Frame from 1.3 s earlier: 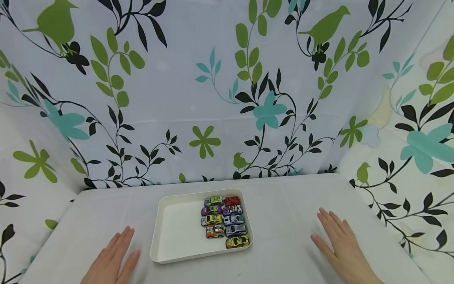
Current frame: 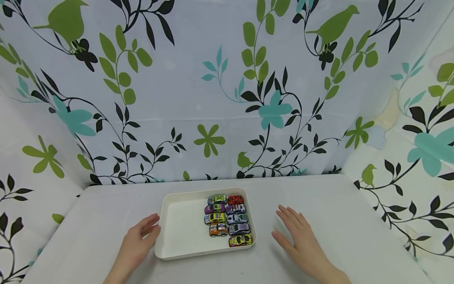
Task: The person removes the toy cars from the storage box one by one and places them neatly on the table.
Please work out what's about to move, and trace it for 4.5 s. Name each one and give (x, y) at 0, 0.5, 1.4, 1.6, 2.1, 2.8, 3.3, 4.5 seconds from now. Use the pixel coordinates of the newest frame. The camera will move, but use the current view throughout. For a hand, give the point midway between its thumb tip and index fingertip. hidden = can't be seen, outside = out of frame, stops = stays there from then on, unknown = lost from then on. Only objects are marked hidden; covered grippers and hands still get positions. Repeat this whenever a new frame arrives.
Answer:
yellow toy car with red trim: (240, 240) (240, 240) (240, 240) (240, 240) (240, 241) (240, 241) (240, 241) (258, 205)
right hand: (270, 220) (256, 222) (240, 231) (239, 233) (236, 239) (235, 241) (235, 240) (253, 205)

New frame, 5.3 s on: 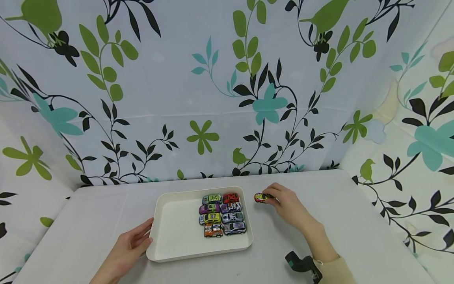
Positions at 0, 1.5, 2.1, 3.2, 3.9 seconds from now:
right hand: (260, 197) (264, 199) (266, 196) (251, 200) (238, 210)

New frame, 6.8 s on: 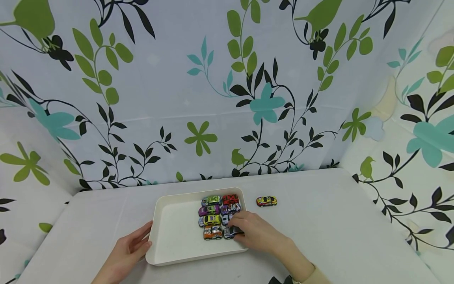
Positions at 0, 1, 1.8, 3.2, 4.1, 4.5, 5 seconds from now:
silver-gray toy car: (234, 231) (234, 230) (234, 221) (260, 208) (268, 210) stops
right hand: (228, 232) (228, 230) (230, 221) (253, 207) (262, 209) stops

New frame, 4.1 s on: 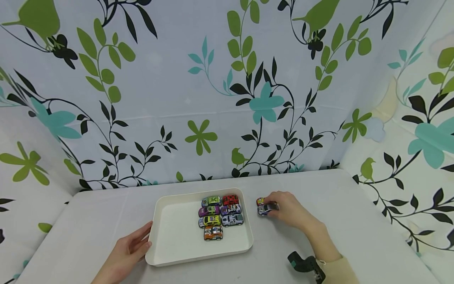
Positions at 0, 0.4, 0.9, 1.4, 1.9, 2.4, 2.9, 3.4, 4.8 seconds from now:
right hand: (262, 208) (263, 210) (264, 210) (264, 210) (265, 210) (262, 208) (252, 206) (247, 207) (229, 220)

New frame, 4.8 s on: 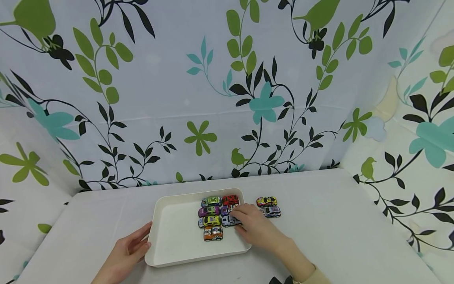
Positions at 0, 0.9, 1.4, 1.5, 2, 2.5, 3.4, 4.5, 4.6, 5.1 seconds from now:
white and blue toy car: (231, 221) (233, 224) (233, 226) (233, 227) (232, 227) (232, 227) (232, 225) (245, 215) (247, 216) (262, 213)
right hand: (229, 221) (230, 224) (230, 225) (230, 226) (229, 226) (229, 225) (229, 225) (241, 216) (244, 216) (258, 212)

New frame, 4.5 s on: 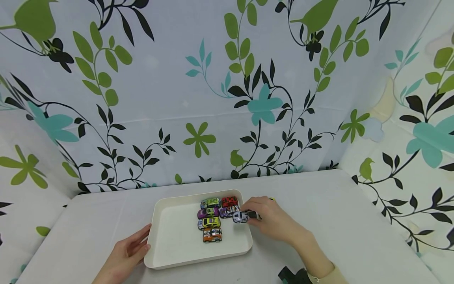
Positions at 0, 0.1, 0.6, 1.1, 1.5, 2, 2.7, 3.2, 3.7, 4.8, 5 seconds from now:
white and blue toy car: (244, 216) (246, 217) (261, 214) (270, 220) (272, 224) stops
right hand: (240, 217) (243, 217) (257, 213) (267, 218) (268, 221) (270, 223) (271, 220) (255, 215) (244, 212) (229, 215) (229, 213)

